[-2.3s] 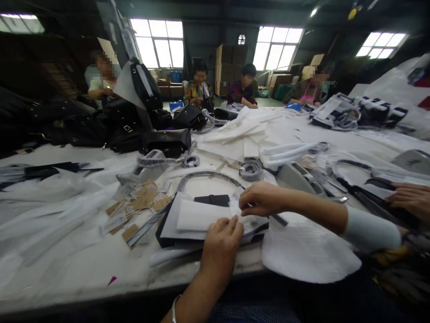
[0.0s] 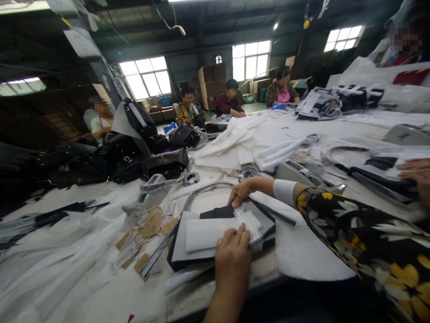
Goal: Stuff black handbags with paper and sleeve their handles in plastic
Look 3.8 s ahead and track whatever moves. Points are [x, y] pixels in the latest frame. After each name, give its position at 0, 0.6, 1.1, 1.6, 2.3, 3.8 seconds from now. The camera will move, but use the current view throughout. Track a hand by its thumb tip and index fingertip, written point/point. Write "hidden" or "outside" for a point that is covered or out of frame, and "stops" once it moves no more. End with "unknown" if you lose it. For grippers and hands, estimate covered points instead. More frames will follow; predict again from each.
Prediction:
black handbag wrapped in white foam: [218, 232] [218, 233] [222, 231] [220, 229] [215, 216] [209, 209]
left hand: [244, 246]/[249, 233] [242, 257]/[251, 241] [196, 258]/[209, 241] [193, 260]/[211, 241] [198, 254]/[196, 235] [195, 244]/[188, 228]
right hand: [235, 213]/[230, 209] [250, 248]/[236, 232] [258, 246]/[239, 239] [251, 278]/[252, 263] [216, 262]/[209, 242] [243, 252]/[243, 222]

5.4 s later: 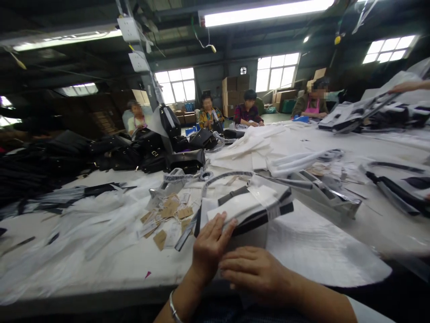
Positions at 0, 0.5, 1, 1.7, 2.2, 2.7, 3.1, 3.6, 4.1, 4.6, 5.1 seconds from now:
black handbag wrapped in white foam: [243, 206] [239, 225] [238, 223] [246, 221] [246, 221] [246, 218] [243, 225] [246, 222] [247, 222] [249, 223] [249, 226]
left hand: [224, 234]/[235, 223] [236, 244]/[246, 236] [236, 245]/[246, 235] [232, 248]/[235, 238] [227, 245]/[228, 233] [225, 249]/[234, 234] [227, 247]/[234, 234] [235, 259]/[233, 235] [226, 250]/[236, 237] stops
right hand: [234, 291]/[216, 285] [216, 197]/[220, 196] [208, 189]/[210, 191] [237, 236]/[225, 236] [239, 252]/[228, 252] [225, 213]/[222, 209] [220, 217]/[219, 217] [239, 249]/[231, 233] [258, 283]/[240, 271] [248, 289]/[233, 287] [247, 285]/[235, 285]

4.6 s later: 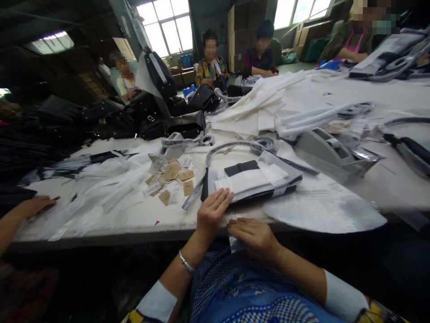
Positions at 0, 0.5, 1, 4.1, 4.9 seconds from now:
black handbag wrapped in white foam: [247, 181] [248, 184] [244, 182] [243, 180] [230, 181]
left hand: [224, 204]/[233, 193] [226, 206]/[234, 196] [222, 207]/[227, 200] [221, 204]/[227, 189] [215, 202]/[226, 191]
right hand: [242, 233]/[228, 231] [240, 231]/[229, 230] [226, 185]/[227, 186] [408, 173]/[378, 174] [229, 162]/[239, 190]

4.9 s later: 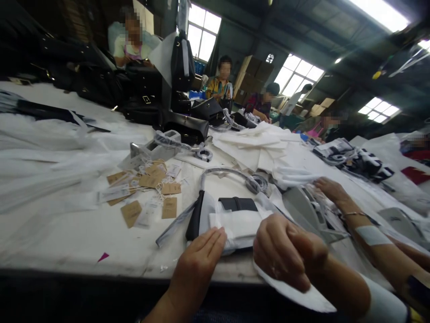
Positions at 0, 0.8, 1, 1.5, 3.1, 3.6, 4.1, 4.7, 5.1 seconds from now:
black handbag wrapped in white foam: [236, 223] [241, 222] [242, 223] [239, 225] [241, 225] [244, 227] [241, 225] [239, 223] [243, 203]
left hand: [212, 247]/[227, 234] [213, 246]/[227, 235] [214, 248]/[228, 236] [216, 249]/[228, 236] [215, 247]/[228, 237] [212, 247]/[227, 235] [209, 251]/[231, 238] [215, 208]/[202, 192] [212, 218]/[189, 182]

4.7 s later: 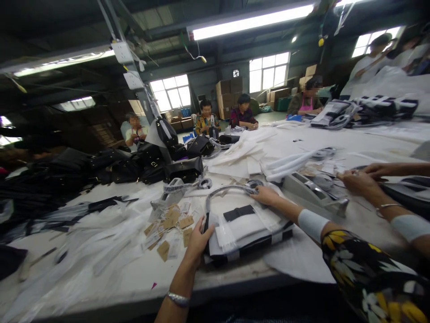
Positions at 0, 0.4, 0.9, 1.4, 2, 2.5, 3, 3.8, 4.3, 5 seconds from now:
black handbag wrapped in white foam: [245, 229] [225, 212] [220, 218] [219, 219] [218, 220] [217, 222] [220, 226] [217, 221] [213, 216] [214, 232]
coiled strap in plastic sleeve: [255, 185] [255, 186] [254, 188] [256, 174] [220, 210] [212, 194] [209, 193] [199, 198] [200, 197] [204, 189]
narrow paper band: hidden hidden hidden hidden hidden hidden hidden [230, 184] [226, 182] [220, 203]
left hand: [215, 224]/[206, 215] [202, 231]/[185, 214] [178, 219]/[192, 214] [169, 206]/[185, 203] [198, 188]/[204, 199] [197, 185]/[200, 183] [202, 187]/[209, 192] [195, 191]/[188, 187] [194, 190]/[188, 188] [201, 189]/[195, 186]
right hand: [251, 195]/[255, 192] [245, 164]/[240, 165] [257, 190]/[254, 186] [259, 182]/[263, 182] [228, 223]/[220, 218] [214, 209]/[208, 205] [214, 210]/[205, 205] [236, 188]/[236, 186] [228, 181]/[229, 181] [232, 207]/[230, 212]

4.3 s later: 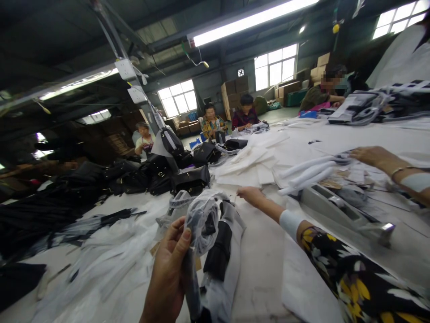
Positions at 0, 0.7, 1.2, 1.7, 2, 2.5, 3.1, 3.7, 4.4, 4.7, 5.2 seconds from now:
black handbag wrapped in white foam: [216, 258] [217, 283] [217, 304] [217, 300] [214, 304] [212, 307] outside outside [234, 316] [225, 318] [232, 282]
coiled strap in plastic sleeve: [202, 224] [207, 219] [211, 226] [213, 232] [213, 227] [213, 229] [218, 224] [217, 226] [216, 222] [222, 226] [209, 234]
narrow paper band: [234, 196] [226, 235] [216, 246] [215, 239] [195, 230] [210, 237] [206, 236] [205, 245] [207, 243] [208, 242] [201, 251]
left hand: [192, 227]/[187, 217] [200, 227]/[195, 216] [209, 235]/[205, 223] [211, 239]/[207, 226] [209, 237]/[190, 210] [203, 239]/[178, 209] [211, 242]/[208, 228] [200, 244]/[207, 230] [213, 257]/[199, 221] [213, 262]/[206, 226] [206, 246]/[200, 231]
right hand: [236, 195]/[237, 194] [239, 244]/[238, 246] [215, 249]/[205, 238] [217, 238]/[208, 239] [213, 235]/[208, 235] [233, 229]/[220, 230] [216, 240]/[210, 226] [208, 244]/[208, 234] [211, 251]/[208, 248] [213, 249]/[213, 245] [290, 218]/[283, 212]

